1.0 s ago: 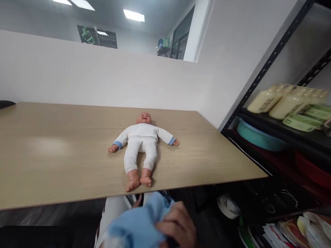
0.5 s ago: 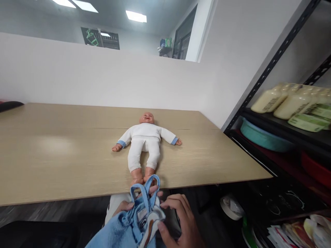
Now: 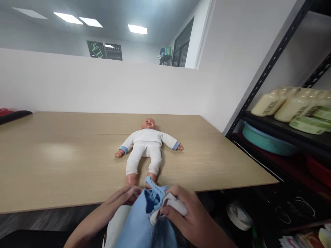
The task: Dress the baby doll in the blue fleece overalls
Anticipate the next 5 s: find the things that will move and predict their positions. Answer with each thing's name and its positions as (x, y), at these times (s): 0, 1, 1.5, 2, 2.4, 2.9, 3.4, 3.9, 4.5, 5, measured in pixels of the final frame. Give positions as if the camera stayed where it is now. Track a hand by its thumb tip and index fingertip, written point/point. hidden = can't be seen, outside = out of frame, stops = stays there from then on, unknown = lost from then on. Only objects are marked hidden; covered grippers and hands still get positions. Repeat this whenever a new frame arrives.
blue fleece overalls: (147, 219) (147, 205) (148, 200) (145, 201) (143, 204) (138, 200) (141, 189) (139, 186) (144, 179) (144, 173)
left hand: (133, 189)/(139, 190) (141, 205)/(143, 177) (140, 186)/(141, 173) (135, 208)/(146, 192) (126, 208)/(136, 205) (129, 201)/(131, 190) (133, 188)/(135, 180) (132, 183)/(133, 172) (133, 174)/(136, 166) (136, 166)/(138, 165)
right hand: (161, 208)/(162, 204) (152, 188)/(144, 182) (146, 204)/(139, 179) (150, 242)/(137, 200) (147, 202)/(138, 189) (138, 202)/(134, 186) (145, 189)/(144, 175) (143, 189)/(142, 173) (145, 182)/(146, 163) (142, 176)/(140, 165)

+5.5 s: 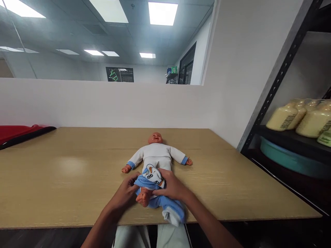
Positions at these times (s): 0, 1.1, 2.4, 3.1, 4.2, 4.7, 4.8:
blue fleece overalls: (155, 189) (150, 190) (161, 190) (163, 194) (169, 206) (170, 204) (171, 203)
left hand: (145, 181)/(143, 187) (135, 171)/(139, 170) (158, 195)/(160, 186) (162, 198)/(159, 195) (162, 207)/(168, 197) (166, 198)/(167, 192) (165, 197)/(166, 192)
right hand: (151, 195)/(150, 178) (162, 178)/(157, 179) (169, 180)/(163, 173) (168, 191)/(164, 185) (173, 215)/(177, 199) (178, 214)/(175, 205) (178, 210)/(176, 199)

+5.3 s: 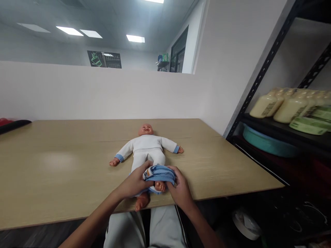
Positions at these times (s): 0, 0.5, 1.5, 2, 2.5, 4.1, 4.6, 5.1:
blue fleece overalls: (158, 177) (150, 172) (152, 168) (149, 164) (146, 152) (150, 159) (150, 155) (151, 155)
left hand: (154, 182)/(156, 171) (151, 179)/(154, 167) (139, 163)/(136, 162) unknown
right hand: (167, 182)/(164, 170) (162, 174)/(160, 168) (156, 144)/(156, 149) (156, 146)/(156, 146) (153, 139)/(153, 142) (164, 145)/(161, 148) (164, 145)/(165, 146) (163, 142)/(163, 143)

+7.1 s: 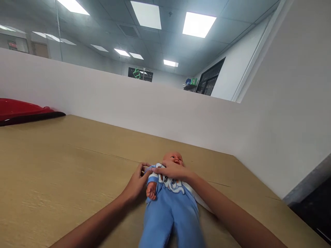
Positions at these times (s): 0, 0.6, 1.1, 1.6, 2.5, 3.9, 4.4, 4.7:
blue fleece overalls: (171, 208) (169, 207) (167, 205) (165, 202) (166, 206) (164, 205) (167, 205) (162, 201)
baby doll in white outfit: (172, 193) (169, 193) (168, 187) (169, 189) (171, 193) (171, 192) stops
left hand: (153, 167)/(151, 168) (146, 184)/(145, 180) (138, 171)/(138, 170) (139, 174)/(138, 172) (188, 192)/(191, 189) (191, 181)/(186, 180) (185, 173)/(183, 174) (181, 166)/(179, 166)

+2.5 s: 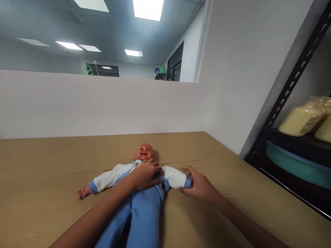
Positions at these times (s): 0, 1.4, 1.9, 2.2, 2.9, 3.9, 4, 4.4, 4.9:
blue fleece overalls: (139, 205) (138, 205) (140, 203) (135, 202) (135, 200) (143, 197) (143, 196) (142, 196) (140, 192)
left hand: (160, 182)/(163, 177) (160, 170)/(157, 171) (155, 164)/(154, 166) (150, 159)/(149, 159) (144, 160)/(142, 157) (119, 183)/(122, 187) (119, 185)/(123, 187) (121, 192)/(126, 191) (124, 165)/(128, 160)
right hand: (182, 188)/(181, 170) (165, 174)/(166, 176) unknown

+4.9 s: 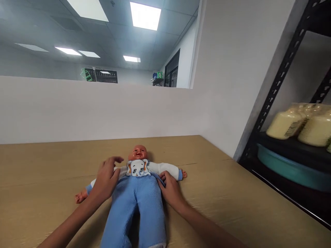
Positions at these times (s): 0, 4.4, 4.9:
blue fleece overalls: (137, 196) (123, 211) (138, 211)
baby doll in white outfit: (138, 184) (131, 188) (140, 196)
left hand: (121, 169)/(125, 164) (144, 169)/(148, 156) (119, 190)/(124, 194)
right hand: (157, 179)/(159, 180) (162, 155)/(150, 162) (166, 181)/(164, 178)

